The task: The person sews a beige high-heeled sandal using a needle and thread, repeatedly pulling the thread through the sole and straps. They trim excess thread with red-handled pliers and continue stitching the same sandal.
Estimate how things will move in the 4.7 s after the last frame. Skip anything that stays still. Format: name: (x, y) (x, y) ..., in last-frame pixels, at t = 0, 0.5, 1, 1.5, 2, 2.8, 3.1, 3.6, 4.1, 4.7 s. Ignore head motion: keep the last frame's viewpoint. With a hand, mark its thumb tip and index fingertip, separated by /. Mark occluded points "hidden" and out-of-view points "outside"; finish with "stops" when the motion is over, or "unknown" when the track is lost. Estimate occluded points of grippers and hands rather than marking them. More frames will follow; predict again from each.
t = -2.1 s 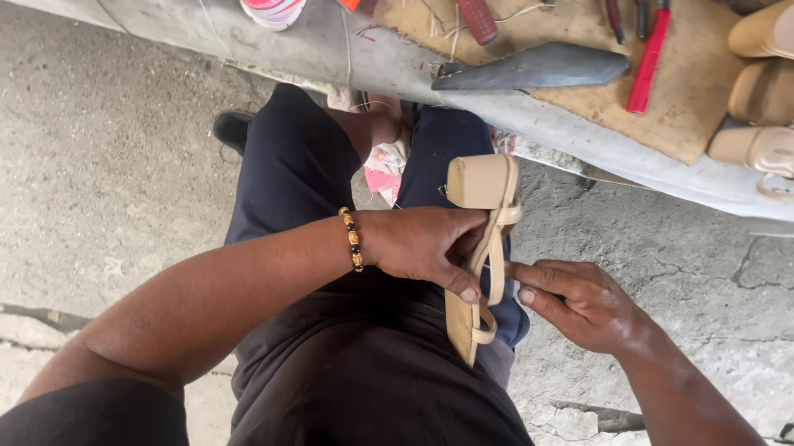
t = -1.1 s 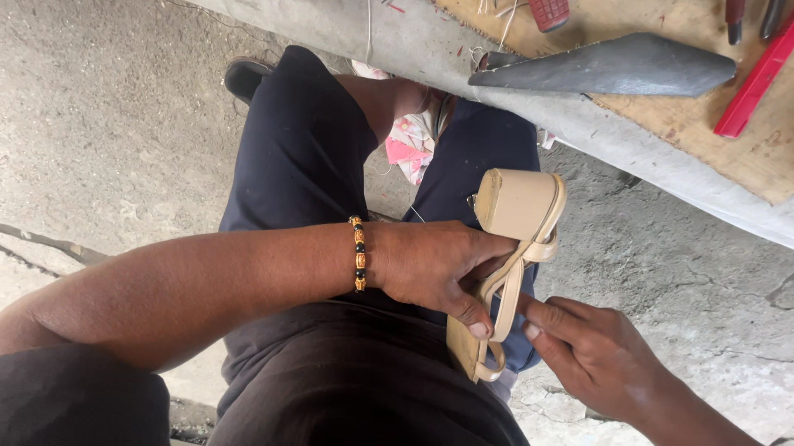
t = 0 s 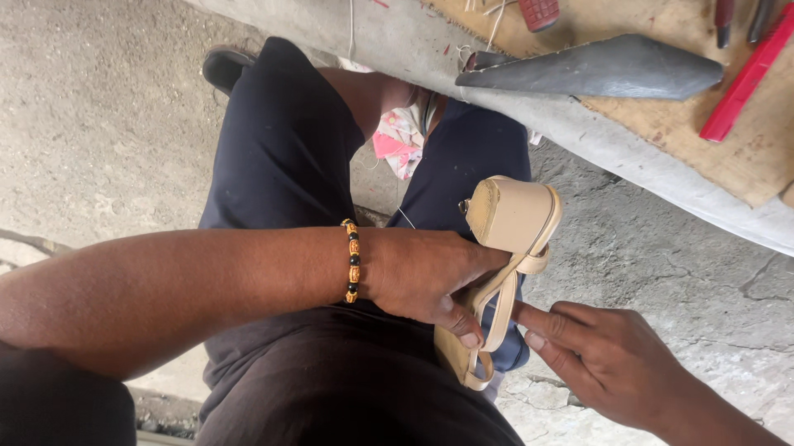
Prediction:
beige block-heeled sandal: (502, 275) (501, 267) (497, 263) (481, 279) (482, 291) (483, 283) (482, 279) (472, 291) (454, 276) (471, 284)
wooden-handled stitching awl: hidden hidden hidden hidden hidden hidden hidden (506, 283) (534, 308) (518, 343)
white sewing thread: (407, 219) (407, 219) (407, 219) (462, 276) (467, 264) (464, 267) (466, 266) (502, 254) (499, 252) (494, 245)
left hand: (476, 348)/(483, 293) (473, 339)/(486, 286) (472, 327)/(504, 276) (454, 285)/(459, 280) (443, 293)/(464, 287) (450, 288)/(469, 284) (440, 298)/(455, 298) (468, 340)/(461, 274) (443, 329)/(445, 256) (420, 284)/(477, 251)
right hand: (537, 342)/(513, 309) (525, 341)/(501, 305) (518, 330)/(494, 305) (514, 336)/(515, 292) (496, 300)/(486, 309) (492, 294)/(483, 305) (483, 287)/(481, 312) (475, 283)/(504, 301) (516, 297)/(502, 311) (511, 310)/(488, 294)

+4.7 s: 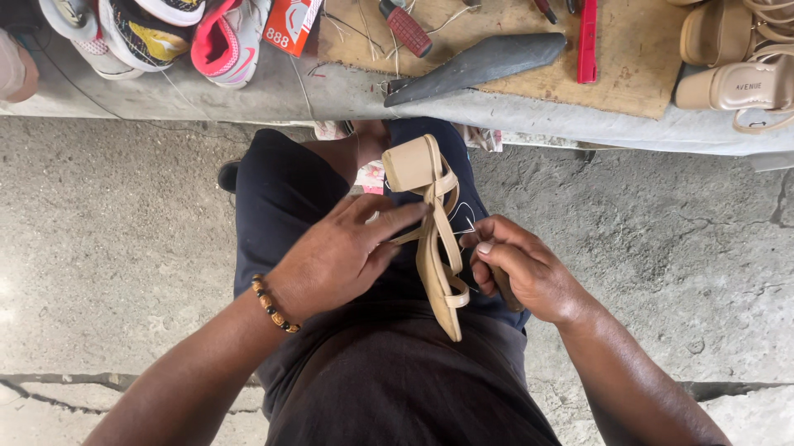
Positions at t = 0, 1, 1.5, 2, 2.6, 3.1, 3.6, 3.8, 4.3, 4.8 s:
beige block-heeled sandal: (433, 229) (416, 231) (426, 234) (447, 232) (447, 231) (443, 231) (440, 231) (434, 231) (423, 230) (424, 234)
wooden-handled stitching awl: (500, 278) (447, 237) (670, 295) (483, 246) (487, 246) (480, 245) (475, 243) (519, 237) (491, 254) (492, 241)
white sewing thread: (464, 219) (439, 235) (492, 215) (471, 223) (410, 256) (419, 232) (418, 233) (473, 225) stops
left hand: (396, 243)/(427, 203) (421, 271)/(406, 207) (429, 281)/(421, 218) (439, 272)/(439, 223) (393, 273)/(388, 288) (425, 241)/(404, 229) (447, 265)/(424, 213) (438, 270)/(422, 211) (411, 266)/(417, 216) (408, 273)/(414, 224)
right hand: (481, 251)/(464, 250) (460, 240)/(448, 235) outside/(774, 287) (457, 253)/(458, 233) (462, 251)/(451, 243) (463, 251)/(455, 257) (456, 249)/(452, 254) (500, 244)/(490, 225) (461, 258)/(460, 250) (469, 236)/(462, 227)

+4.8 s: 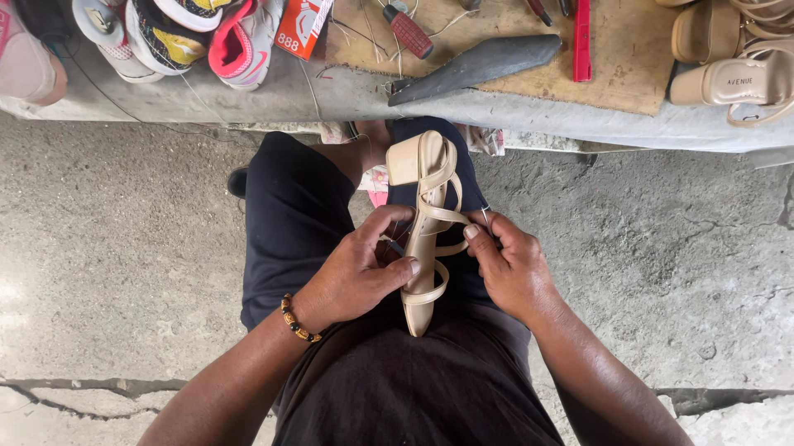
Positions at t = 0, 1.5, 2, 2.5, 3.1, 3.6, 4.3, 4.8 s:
beige block-heeled sandal: (426, 227) (431, 224) (428, 223) (430, 223) (448, 220) (442, 213) (447, 231) (453, 226)
wooden-handled stitching awl: (491, 233) (452, 253) (445, 252) (448, 251) (461, 256) hidden hidden hidden
white sewing thread: (474, 212) (385, 223) stops
left hand: (410, 263)/(416, 216) (426, 266)/(427, 216) (420, 266)/(421, 216) (418, 267)/(422, 224) (449, 280)/(434, 241) (443, 266)/(441, 227) (451, 275)/(433, 249) (455, 276)/(446, 247)
right hand: (469, 228)/(462, 221) (479, 281)/(457, 245) (476, 272)/(450, 246) (483, 268)/(452, 244) (502, 272)/(468, 246) (495, 269)/(463, 244) (505, 280)/(476, 251) (510, 276)/(478, 253)

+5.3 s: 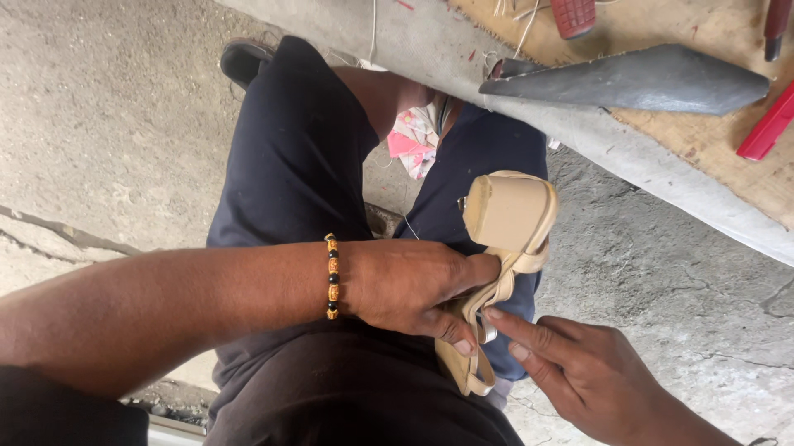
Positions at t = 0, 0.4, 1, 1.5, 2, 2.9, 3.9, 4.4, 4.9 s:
white sewing thread: (409, 227) (409, 227) (409, 227) (409, 227) (409, 227) (409, 227) (409, 227) (409, 227) (443, 253)
left hand: (469, 350)/(472, 297) (475, 350)/(460, 295) (472, 356)/(474, 303) (469, 349)/(477, 298) (471, 345)/(472, 297) (486, 352)/(481, 302) (474, 339)/(479, 295) (487, 346)/(468, 288) (384, 247)/(384, 236)
right hand: (521, 354)/(495, 312) (525, 378)/(508, 320) (534, 368)/(505, 324) (524, 359)/(494, 315) (518, 354)/(490, 310) (537, 360)/(514, 318) (514, 350)/(484, 305) (522, 345)/(500, 305) (515, 332)/(511, 320)

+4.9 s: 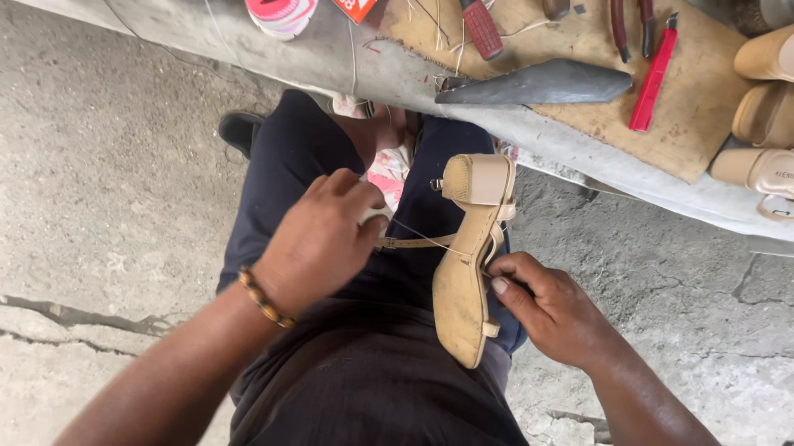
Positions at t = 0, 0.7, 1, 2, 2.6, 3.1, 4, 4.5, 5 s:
wooden-handled stitching awl: (489, 275) (479, 271) (474, 269) (491, 274) (501, 276) (544, 285) (504, 307) (496, 278) (493, 277)
white sewing thread: (428, 239) (451, 268) (444, 248) (453, 261) (474, 260) (498, 257) (469, 271) (467, 258) (464, 262)
left hand: (379, 219)/(378, 210) (432, 294)/(446, 299) (425, 244)/(439, 243) (430, 272)/(444, 277) (482, 301)/(480, 239) (481, 308)/(462, 232) (474, 307)/(468, 237) (466, 309)/(468, 237) (458, 303)/(461, 236)
right hand: (497, 286)/(492, 280) (481, 274)/(485, 279) (473, 280)/(480, 280) (473, 270)/(480, 286) (473, 275)/(505, 297) (511, 293)/(519, 302) (514, 323)/(499, 300) (505, 290)/(497, 276) (499, 285)/(491, 273)

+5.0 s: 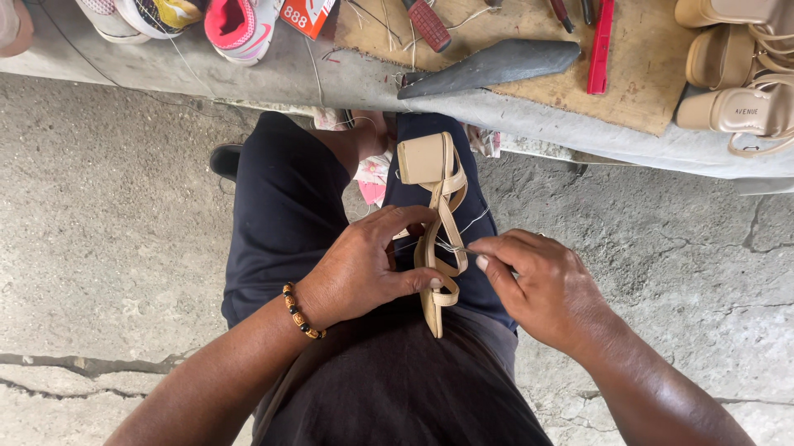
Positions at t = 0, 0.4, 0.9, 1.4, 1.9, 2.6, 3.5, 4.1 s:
wooden-handled stitching awl: (474, 253) (480, 258) (478, 257) (625, 304) (489, 263) (487, 269) (496, 249) (475, 271)
white sewing thread: (452, 247) (451, 249) (451, 246) (475, 224) (456, 248) (463, 257) (471, 229) (470, 230)
left hand: (442, 280)/(436, 218) (449, 278)/(437, 214) (451, 279)/(436, 211) (438, 278)/(435, 215) (430, 245)/(433, 222) (430, 255)/(421, 243) (443, 283)/(415, 236) (410, 279)/(414, 237)
right hand: (481, 259)/(472, 250) (493, 263)/(479, 254) (486, 261)/(473, 254) (724, 270)/(727, 225) (467, 263)/(489, 291) (471, 271)/(491, 300) (508, 249)/(490, 239) (441, 286)/(446, 254)

